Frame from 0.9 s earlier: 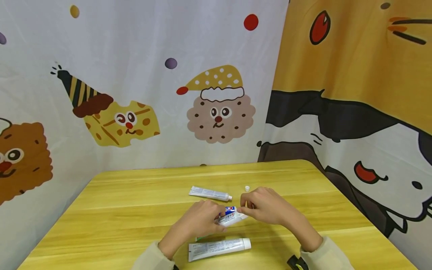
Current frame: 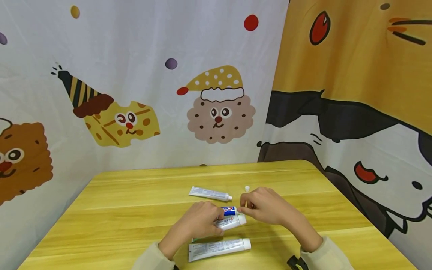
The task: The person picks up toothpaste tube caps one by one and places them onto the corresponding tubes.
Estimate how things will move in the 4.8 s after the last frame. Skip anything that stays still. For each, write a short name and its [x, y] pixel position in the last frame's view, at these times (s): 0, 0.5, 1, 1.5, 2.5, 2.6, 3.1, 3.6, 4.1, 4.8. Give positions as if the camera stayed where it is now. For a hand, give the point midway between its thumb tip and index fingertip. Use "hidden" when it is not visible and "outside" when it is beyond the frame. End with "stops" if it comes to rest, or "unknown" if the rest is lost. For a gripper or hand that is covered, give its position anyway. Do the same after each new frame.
green and white toothpaste tube: [222, 226] [222, 227] [222, 227] [221, 229] [216, 233] stops
blue and green Crest toothpaste tube: [225, 211] [225, 211] [225, 211] [225, 211] [225, 211] [225, 211] [213, 214] [213, 213] stops
left hand: [220, 231] [220, 233] [221, 234] [222, 235] [221, 205] [219, 206] [218, 216] stops
right hand: [241, 213] [241, 213] [242, 213] [242, 213] [254, 202] [255, 202] [256, 209] [250, 210] [254, 212] [248, 203]

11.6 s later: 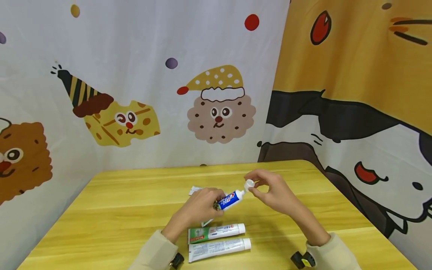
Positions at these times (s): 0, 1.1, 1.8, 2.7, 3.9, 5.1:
large white toothpaste cap: [249, 184] [246, 192] [247, 190] [249, 196] [248, 204] [248, 202]
right hand: [248, 186] [246, 192] [248, 191] [254, 195] [250, 204] [251, 201]

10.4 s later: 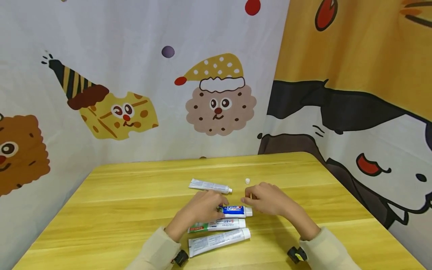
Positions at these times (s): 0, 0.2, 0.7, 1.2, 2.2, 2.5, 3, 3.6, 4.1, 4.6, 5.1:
small white toothpaste cap: [247, 181] [247, 181] [247, 181] [247, 181] [247, 181] [247, 181] [247, 181] [247, 181] [246, 180] [245, 179] [239, 165]
left hand: [228, 214] [227, 216] [227, 216] [227, 215] [227, 216] [227, 216] [227, 216] [221, 189] [219, 188] [223, 186] [225, 184]
right hand: [245, 204] [246, 203] [246, 203] [245, 203] [246, 204] [246, 205] [248, 202] [255, 180] [244, 178] [245, 181] [237, 165]

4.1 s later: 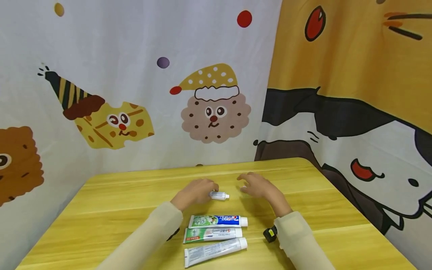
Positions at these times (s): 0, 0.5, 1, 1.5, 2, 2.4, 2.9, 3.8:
small white toothpaste cap: [242, 187] [241, 186] [234, 172] [234, 177] [233, 181] [232, 180] [234, 180] hidden
right hand: [240, 185] [241, 188] [232, 172] [235, 178] [234, 182] [233, 179] [235, 181] [234, 185]

